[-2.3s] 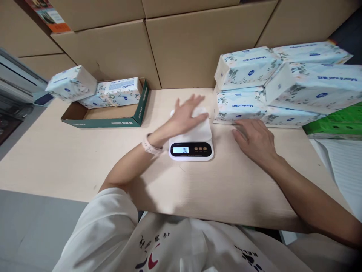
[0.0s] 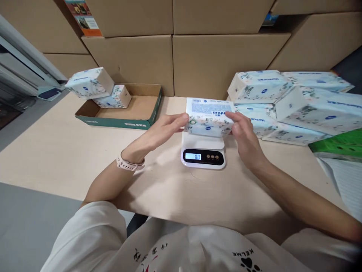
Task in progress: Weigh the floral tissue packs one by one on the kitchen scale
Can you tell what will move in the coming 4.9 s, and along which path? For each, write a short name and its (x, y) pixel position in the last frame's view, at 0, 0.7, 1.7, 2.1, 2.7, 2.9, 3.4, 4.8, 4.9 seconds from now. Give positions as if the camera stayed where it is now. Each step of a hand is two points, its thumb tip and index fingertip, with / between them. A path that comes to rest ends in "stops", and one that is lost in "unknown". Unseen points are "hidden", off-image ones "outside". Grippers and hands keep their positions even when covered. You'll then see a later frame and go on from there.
right hand: (234, 120)/(223, 113) (242, 136)/(235, 125) (236, 139)/(227, 135) (239, 138)/(229, 135) (239, 139)/(230, 132) (238, 139)/(230, 132) (237, 139)/(228, 133) stops

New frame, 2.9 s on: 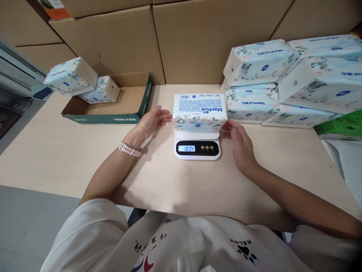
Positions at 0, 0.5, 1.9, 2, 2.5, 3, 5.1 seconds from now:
right hand: (233, 127)/(225, 120) (231, 128)/(223, 121) (229, 128)/(222, 122) (229, 128)/(222, 122) (229, 128)/(222, 123) (227, 131)/(223, 120) (215, 112)/(216, 92)

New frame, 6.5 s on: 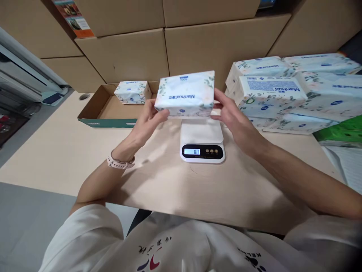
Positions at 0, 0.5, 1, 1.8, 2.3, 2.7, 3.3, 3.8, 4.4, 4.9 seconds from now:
floral tissue pack: (186, 95) (204, 119) (204, 119) (204, 119) (204, 119) (204, 119) (204, 119) (204, 119) (204, 121) (237, 84)
left hand: (167, 109)/(162, 104) (191, 136)/(184, 124) (170, 127)/(170, 126) (172, 126)/(172, 127) (171, 128)/(172, 128) (171, 129)/(173, 128) (171, 130)/(174, 129) (171, 130)/(174, 130) (174, 125)/(176, 121) (202, 125)/(199, 89)
right hand: (220, 105)/(208, 86) (234, 131)/(224, 116) (242, 130)/(230, 127) (243, 131)/(228, 132) (243, 131)/(228, 132) (243, 131)/(228, 132) (244, 131)/(228, 132) (242, 131)/(228, 132) (235, 132)/(225, 125) (250, 138)/(262, 104)

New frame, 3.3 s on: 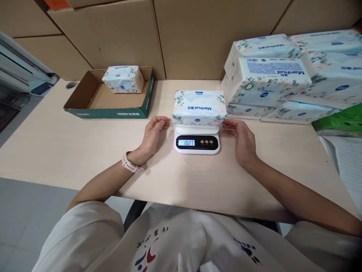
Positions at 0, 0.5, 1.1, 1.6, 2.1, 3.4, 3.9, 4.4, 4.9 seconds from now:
floral tissue pack: (199, 107) (199, 107) (199, 111) (232, 62) (302, 24) stops
floral tissue pack: (123, 79) (123, 79) (123, 79) (123, 79) (123, 79) hidden (162, 63) (200, 107) (200, 107)
left hand: (164, 121)/(167, 120) (164, 121)/(167, 121) (166, 115)/(168, 110) (190, 111)/(188, 70) (281, 42)/(273, 9) unknown
right hand: (240, 120)/(224, 122) (238, 121)/(223, 122) (231, 122)/(221, 115) (245, 127)/(260, 87) (308, 38)/outside unknown

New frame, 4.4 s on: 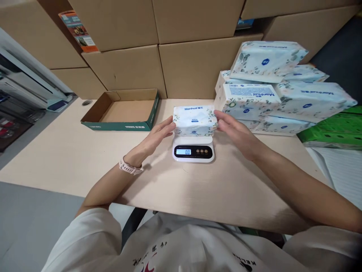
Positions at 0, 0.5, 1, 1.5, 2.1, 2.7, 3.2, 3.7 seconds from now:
left hand: (176, 123)/(180, 117) (160, 133)/(161, 131) (160, 133)/(160, 132) (159, 132)/(157, 131) (158, 133)/(158, 132) (158, 132)/(159, 131) (155, 131)/(160, 132) (154, 133)/(157, 133)
right hand: (217, 120)/(212, 114) (233, 133)/(229, 138) (232, 134)/(232, 137) (234, 132)/(234, 136) (236, 131)/(232, 137) (234, 132)/(230, 137) (234, 135)/(226, 139) unknown

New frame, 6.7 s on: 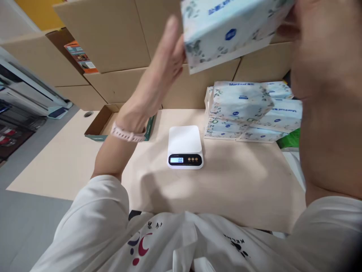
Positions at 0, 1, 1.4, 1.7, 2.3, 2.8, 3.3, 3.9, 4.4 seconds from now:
floral tissue pack: (235, 29) (187, 130) stops
left hand: (148, 35)/(194, 39) (153, 135)/(162, 130) (145, 134)/(156, 135) stops

